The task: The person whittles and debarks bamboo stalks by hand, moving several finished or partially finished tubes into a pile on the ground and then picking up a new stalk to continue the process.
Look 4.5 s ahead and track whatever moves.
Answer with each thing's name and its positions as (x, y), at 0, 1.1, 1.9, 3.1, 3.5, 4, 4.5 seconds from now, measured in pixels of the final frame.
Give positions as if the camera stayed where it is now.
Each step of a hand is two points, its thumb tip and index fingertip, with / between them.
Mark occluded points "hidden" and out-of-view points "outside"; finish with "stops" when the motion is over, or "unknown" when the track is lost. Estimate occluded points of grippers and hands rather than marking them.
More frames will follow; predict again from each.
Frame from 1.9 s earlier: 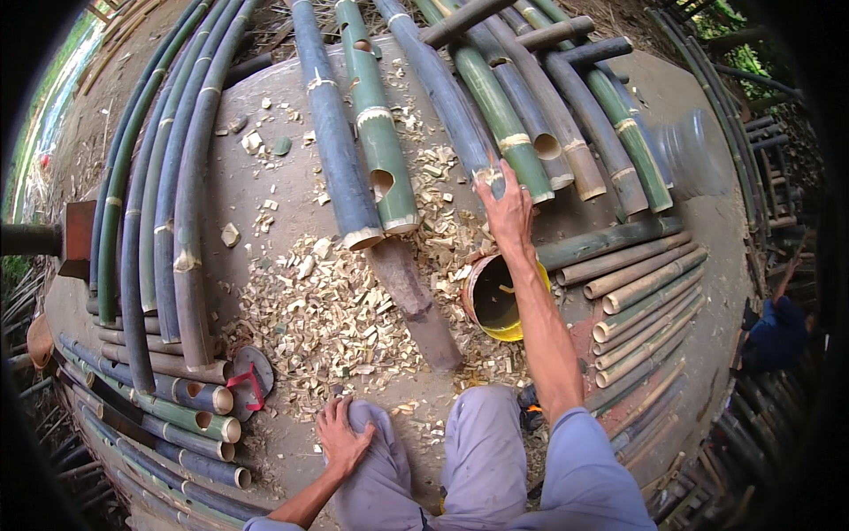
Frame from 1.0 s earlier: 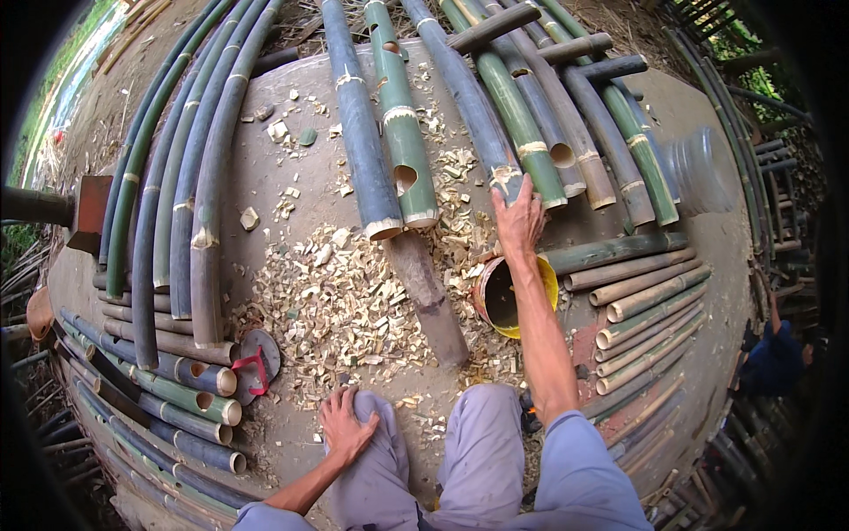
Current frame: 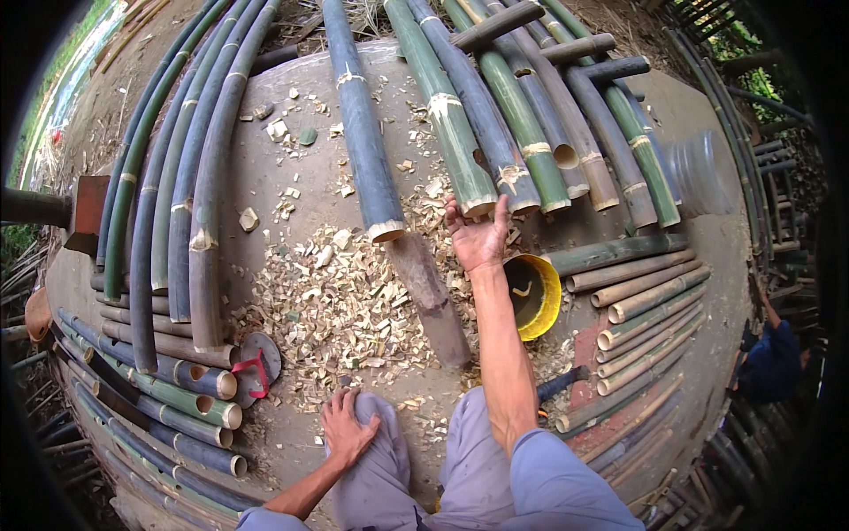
blue bamboo tube with holes: (359, 122) (409, 115) (394, 109) stops
left hand: (378, 419)/(357, 392) (378, 417)/(357, 390) (376, 417)/(356, 390) (375, 418)/(355, 390) (374, 418)/(354, 391) (370, 419)/(352, 393) (395, 379)/(383, 352)
right hand: (507, 193)/(466, 189) (458, 230)/(458, 228) (503, 195)/(520, 190) (482, 200)/(516, 171) (512, 211)/(532, 175) (647, 202)/(665, 196) (676, 208)/(688, 210)

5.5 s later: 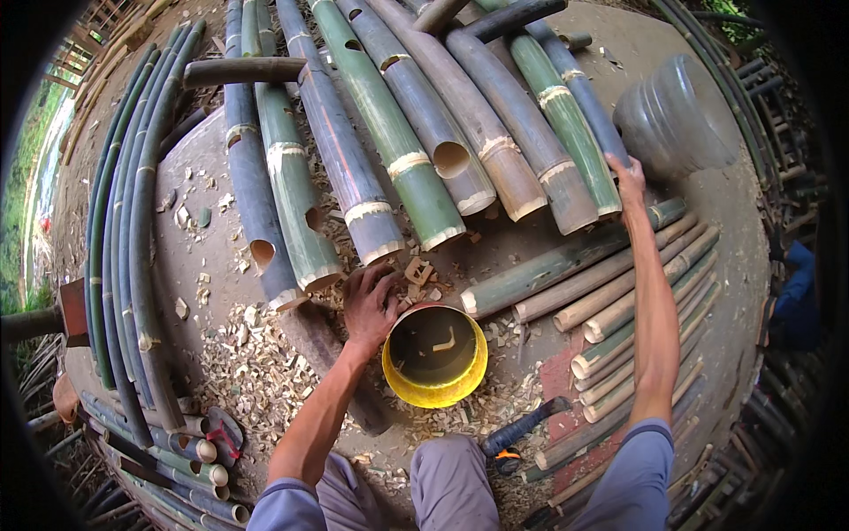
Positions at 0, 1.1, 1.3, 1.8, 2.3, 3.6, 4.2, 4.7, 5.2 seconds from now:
brown bamboo tube with side peg: (466, 104) (466, 104) (466, 104) (466, 104) (466, 104) (421, 116) (401, 129) (493, 102) (476, 99)
gray bamboo tube with dark side peg: (517, 113) (514, 117) (514, 114) (512, 114) (525, 113) (533, 99) stops
thin blue bamboo tube: (586, 98) (606, 92) stops
right hand: (608, 151)/(620, 152) (574, 177)/(597, 161) (559, 185)/(571, 174) (562, 182)/(586, 170) (558, 182)/(587, 173) (457, 208)/(500, 183) (435, 225)/(481, 192) (552, 204)/(584, 164) (524, 188)/(564, 169)

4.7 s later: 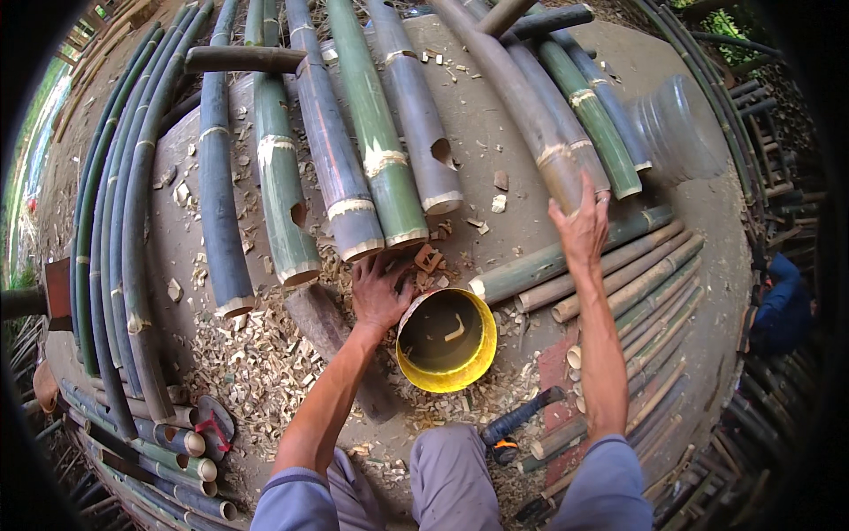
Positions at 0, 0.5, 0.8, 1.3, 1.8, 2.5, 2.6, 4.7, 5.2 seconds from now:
blue bamboo tube with side peg: (325, 131) (325, 131) (325, 131) (325, 131) (325, 131) (325, 131) (325, 131) (317, 133) (385, 105)
green bamboo tube with holes: (370, 113) (370, 113) (370, 113) (370, 113) (362, 117) (413, 104) (413, 104) (443, 96) (443, 96)
gray-blue bamboo tube with holes: (414, 96) (414, 96) (414, 96) (464, 86) (438, 99) stops
brown bamboo tube with side peg: (523, 101) (507, 97) (485, 106) stops
right hand: (556, 201)/(588, 166) (531, 185)/(568, 169) (463, 199)/(511, 161) (516, 155)/(517, 166) (381, 203)/(431, 172) (475, 168)/(465, 176) (480, 166)/(472, 174) (342, 224)/(379, 209) (459, 177)/(424, 179)

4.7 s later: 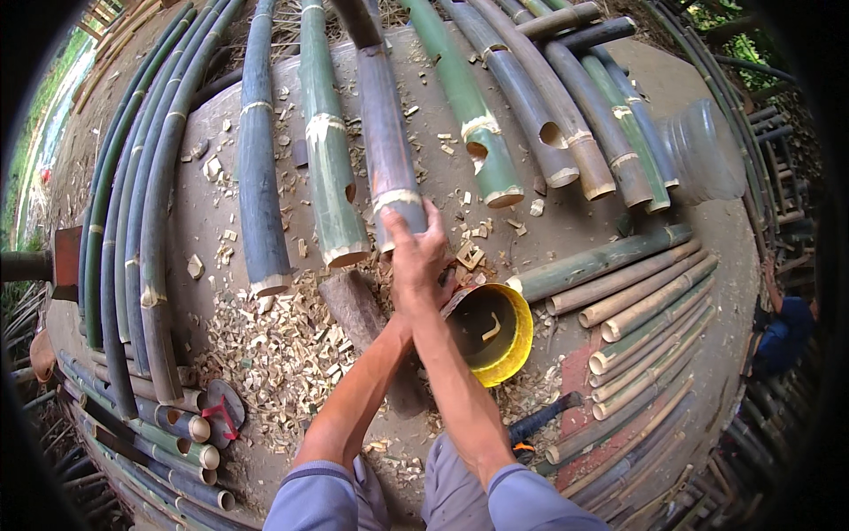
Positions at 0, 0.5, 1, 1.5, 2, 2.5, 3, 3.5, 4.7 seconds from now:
blue bamboo tube with holes: (256, 146) (256, 146) (256, 146) (256, 146) (256, 146) (256, 146) (256, 146) (256, 146) (283, 146)
green bamboo tube with holes: (325, 130) (325, 130) (325, 130) (325, 130) (325, 130) (335, 136) (421, 123) stops
blue bamboo tube with side peg: (382, 117) (444, 100) (442, 110) (469, 106) (462, 108) stops
left hand: (450, 276)/(440, 251) (451, 273)/(451, 262) (448, 272)/(448, 260) (453, 271)/(455, 259) (452, 272)/(455, 259) (453, 274)/(456, 261) (458, 274)/(451, 251) (454, 274)/(447, 253) (354, 254)/(300, 210)
right hand: (391, 212)/(426, 202) (506, 179)/(471, 177) (488, 190)/(483, 188) (522, 181)/(517, 179) (322, 215)/(383, 170) (345, 217)/(349, 194) (479, 200)/(450, 195) (478, 199)/(465, 200) (492, 190)/(473, 199)

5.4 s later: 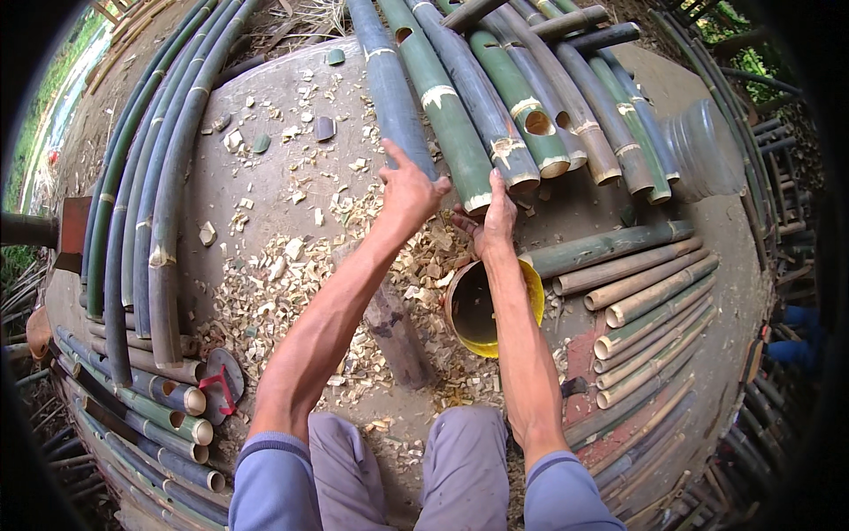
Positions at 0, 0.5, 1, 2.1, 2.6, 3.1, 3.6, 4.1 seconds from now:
blue bamboo tube with holes: (391, 93) (402, 95) (377, 96) (405, 80) (366, 71) (362, 76) (410, 74) (389, 90)
green bamboo tube with holes: (440, 100) (444, 99) (439, 102) (348, 120) stops
left hand: (445, 183)/(382, 147) (458, 181)/(400, 132) (407, 180)/(386, 175) (463, 160)/(418, 91) (415, 157)/(419, 125) (412, 136)/(378, 94) (362, 167)/(352, 168) (341, 174)/(352, 181)
right hand: (498, 170)/(476, 179) (499, 170)/(480, 173) (481, 170)/(467, 178) (472, 169)/(459, 162) (456, 148)/(434, 141) (421, 124)/(436, 107) (447, 119)/(473, 99) (430, 151)/(446, 135)

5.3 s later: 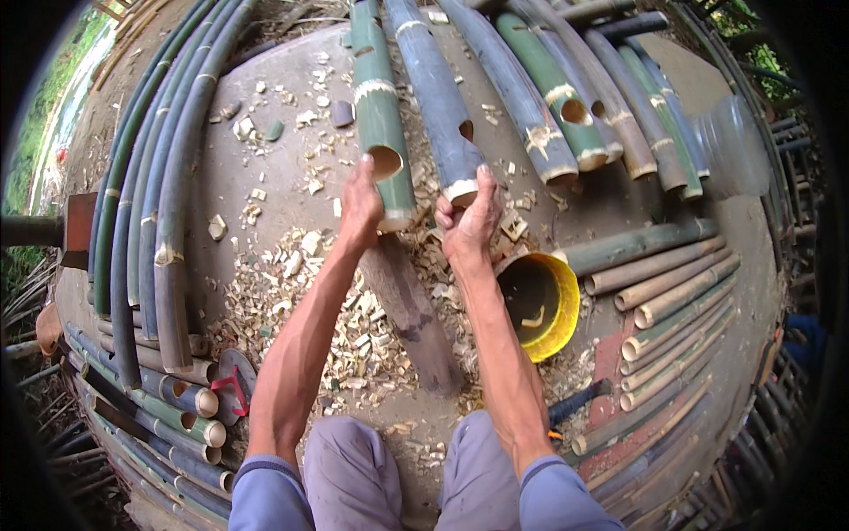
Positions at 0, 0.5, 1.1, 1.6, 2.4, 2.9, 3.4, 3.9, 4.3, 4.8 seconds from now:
blue bamboo tube with holes: (434, 90) (473, 91) stops
green bamboo tube with holes: (375, 100) (412, 89) (434, 68) (428, 69) (403, 77) (382, 86) (421, 80) (429, 78) stops
left hand: (362, 160)/(376, 167) (461, 174)/(403, 135) (478, 138)/(418, 101) (470, 138)/(410, 112) (447, 159)/(417, 152) (418, 177)/(398, 161) (466, 163)/(451, 158) (480, 159)/(443, 152) (410, 308)/(386, 274) (376, 431)/(372, 410)
right hand: (483, 171)/(468, 173) (542, 173)/(512, 175) (503, 304)/(515, 276) (464, 383)/(468, 365) (460, 373)/(463, 358) (464, 374)/(464, 360) (460, 373)/(461, 361) (459, 369)/(461, 358) (420, 388)/(454, 343) (429, 381)/(449, 334)

